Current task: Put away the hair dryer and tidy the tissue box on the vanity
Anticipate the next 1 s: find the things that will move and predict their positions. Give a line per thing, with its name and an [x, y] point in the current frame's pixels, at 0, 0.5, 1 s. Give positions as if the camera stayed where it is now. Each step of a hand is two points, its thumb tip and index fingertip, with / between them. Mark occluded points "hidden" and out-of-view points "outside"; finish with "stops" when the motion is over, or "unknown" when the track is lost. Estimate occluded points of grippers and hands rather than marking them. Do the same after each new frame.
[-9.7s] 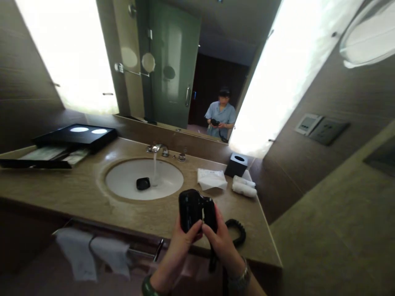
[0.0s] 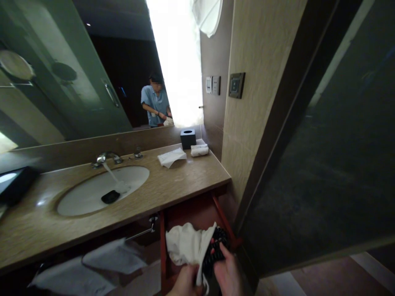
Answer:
black hair dryer: [215, 249] [214, 237] hidden
left hand: [201, 294]/[202, 280] [204, 268]/[201, 261] [211, 260]/[206, 262]
right hand: [218, 243]/[216, 243] [220, 229]/[220, 227] unknown

